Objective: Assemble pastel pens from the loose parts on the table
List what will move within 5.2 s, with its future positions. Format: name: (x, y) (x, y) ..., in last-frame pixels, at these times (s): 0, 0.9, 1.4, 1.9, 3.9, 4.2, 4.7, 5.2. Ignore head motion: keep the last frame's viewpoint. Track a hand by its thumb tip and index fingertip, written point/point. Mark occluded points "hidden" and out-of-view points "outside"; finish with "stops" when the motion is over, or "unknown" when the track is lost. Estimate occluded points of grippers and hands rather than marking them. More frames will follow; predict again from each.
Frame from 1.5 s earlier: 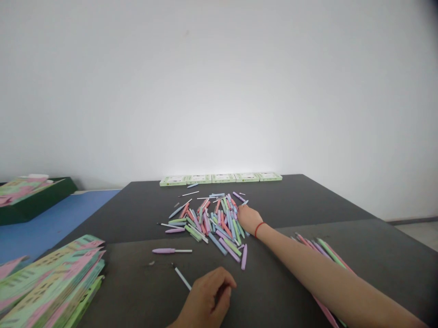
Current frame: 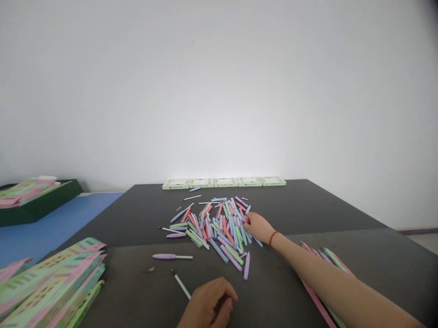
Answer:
right hand: (243, 225)/(245, 220) (248, 225)/(250, 223) (244, 235)/(247, 233) (243, 235)/(246, 233) (224, 205)/(223, 201) (238, 216)/(236, 213) (251, 217)/(249, 218) (250, 234)/(247, 235)

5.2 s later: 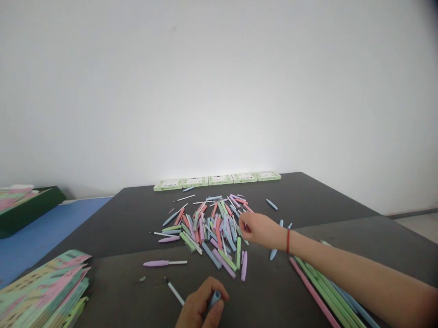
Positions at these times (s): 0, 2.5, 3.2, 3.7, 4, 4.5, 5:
blue pen barrel: (214, 300) (216, 293) (222, 305) (222, 301) (214, 305) (219, 301) (223, 297)
small blue pen clicker: hidden (276, 222) (230, 302) (225, 291) (223, 297) (226, 290) (228, 284)
left hand: (223, 299)/(225, 305) (225, 296)/(232, 306) (232, 309)/(236, 311) (233, 306)/(235, 309) (230, 304)/(235, 307) (228, 299)/(234, 303) (233, 302)/(238, 311)
right hand: (247, 231)/(244, 233) (282, 223)/(281, 226) (239, 306)/(234, 308) (230, 300)/(228, 303) (233, 307)/(228, 302) (216, 321)/(213, 316) (228, 291)/(229, 298)

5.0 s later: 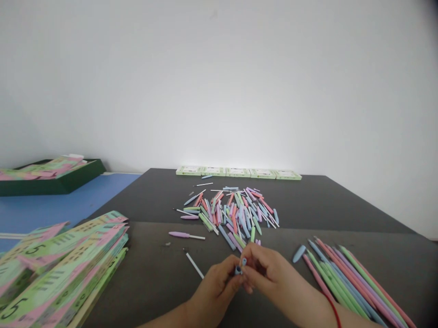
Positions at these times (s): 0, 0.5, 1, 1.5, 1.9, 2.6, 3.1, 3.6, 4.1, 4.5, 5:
blue pen barrel: (237, 272) (238, 271) (233, 276) (228, 291) (229, 277) (231, 282) (231, 281) (230, 284) (233, 286) hidden hidden
white ink refill: (194, 264) (194, 264) (194, 264) (199, 251) (255, 257) (241, 267) (242, 273) (258, 287) (244, 283) (241, 274) (235, 255)
left hand: (247, 277)/(250, 285) (246, 276)/(250, 286) (239, 283)/(245, 287) (232, 295)/(234, 314) (237, 278)/(237, 291) (241, 286)/(241, 296) (240, 285)/(243, 290) (235, 287)/(241, 290) (241, 297)/(245, 290) (231, 285)/(241, 275) (232, 264)/(235, 283)
right hand: (243, 267)/(244, 273) (243, 264)/(242, 269) (236, 245)/(232, 247) (206, 256)/(208, 259) (255, 259)/(254, 263) (245, 281)/(242, 281) (245, 275)/(244, 281) (262, 295)/(257, 308) (246, 293)/(248, 303) (242, 277)/(235, 285) (224, 226)/(224, 225)

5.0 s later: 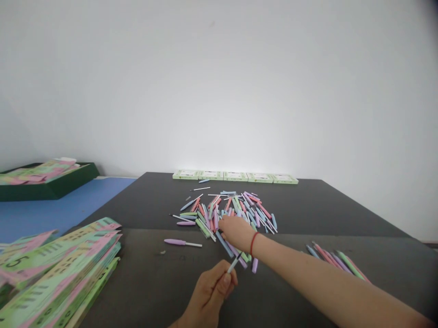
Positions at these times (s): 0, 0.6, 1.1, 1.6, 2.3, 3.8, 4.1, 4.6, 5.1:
blue tapered pen grip: (300, 260) (300, 260) (300, 260) (300, 260) (300, 260) (262, 215) (241, 222) (244, 228) (243, 263)
white ink refill: (233, 264) (226, 255) (226, 255) (229, 258) (230, 260) (223, 255) (225, 256) (226, 259) hidden
small metal spring: hidden hidden hidden (239, 239) (237, 244) (229, 241) hidden hidden hidden
left hand: (231, 274)/(234, 294) (226, 265)/(230, 286) (226, 265)/(232, 284) (228, 267)/(234, 286) (229, 268)/(236, 288) (224, 261)/(231, 281) (227, 264)/(232, 284) (229, 266)/(234, 284) (232, 276)/(238, 270)
right hand: (222, 233)/(222, 231) (221, 234)/(221, 227) (223, 223)/(224, 226) (238, 233)/(244, 240) (236, 247)/(240, 249) (262, 208)/(264, 215) (241, 218)/(245, 223) (244, 227)/(245, 230) (243, 268)/(244, 270)

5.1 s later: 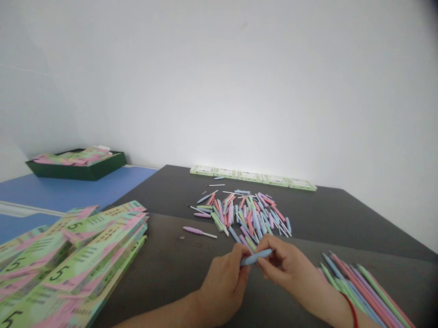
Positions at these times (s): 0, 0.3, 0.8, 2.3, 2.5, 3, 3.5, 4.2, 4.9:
blue pen barrel: (242, 263) (246, 269) (248, 277) hidden hidden hidden hidden hidden (250, 283)
blue tapered pen grip: (259, 256) (265, 265) (267, 278) (280, 263) (295, 245) (320, 264) (319, 267) (291, 262) (271, 282)
white ink refill: hidden hidden hidden (252, 267) (250, 256) (251, 258) (259, 262) (258, 265) hidden
small metal spring: hidden hidden hidden hidden (259, 252) (260, 252) (272, 257) (269, 265) hidden
left hand: (247, 267)/(252, 263) (251, 273)/(252, 271) (248, 282)/(248, 278) (246, 271)/(243, 283) (246, 261)/(243, 277) (249, 263)/(246, 279) (251, 270)/(247, 285) (248, 270)/(244, 282) (246, 288)/(251, 290)
right hand: (258, 261)/(259, 263) (261, 269)/(263, 273) (263, 278)/(270, 289) (272, 266)/(272, 266) (298, 244)/(297, 250) (319, 258)/(317, 264) (320, 258)/(318, 263) (284, 263)/(282, 262) (264, 283)/(261, 290)

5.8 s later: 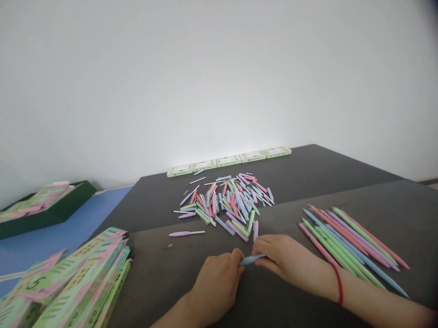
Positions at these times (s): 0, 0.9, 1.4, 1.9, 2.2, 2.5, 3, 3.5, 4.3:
blue pen barrel: (242, 262) (242, 265) (231, 273) (212, 272) (220, 241) (220, 235) (211, 257) (225, 242) (220, 240)
blue tapered pen grip: (254, 259) (252, 262) (246, 229) (253, 219) (249, 219) (247, 222) (248, 225) (249, 223) (240, 243)
white ink refill: hidden hidden (239, 247) (243, 238) (242, 241) (242, 243) (246, 246) (256, 252) hidden
left hand: (239, 266)/(241, 268) (241, 269)/(243, 272) (245, 252)/(245, 252) (238, 258)/(232, 257) (215, 247)/(221, 248) (211, 241)/(219, 236) (214, 258)/(217, 257) (226, 246)/(229, 246) (223, 242)/(228, 242)
right hand: (257, 260)/(260, 265) (254, 257)/(265, 271) (239, 240)/(240, 246) (245, 224)/(243, 232) (239, 227)/(241, 235) (239, 230)/(241, 239) (239, 233)/(241, 239) (244, 230)/(245, 240) (239, 253)/(248, 263)

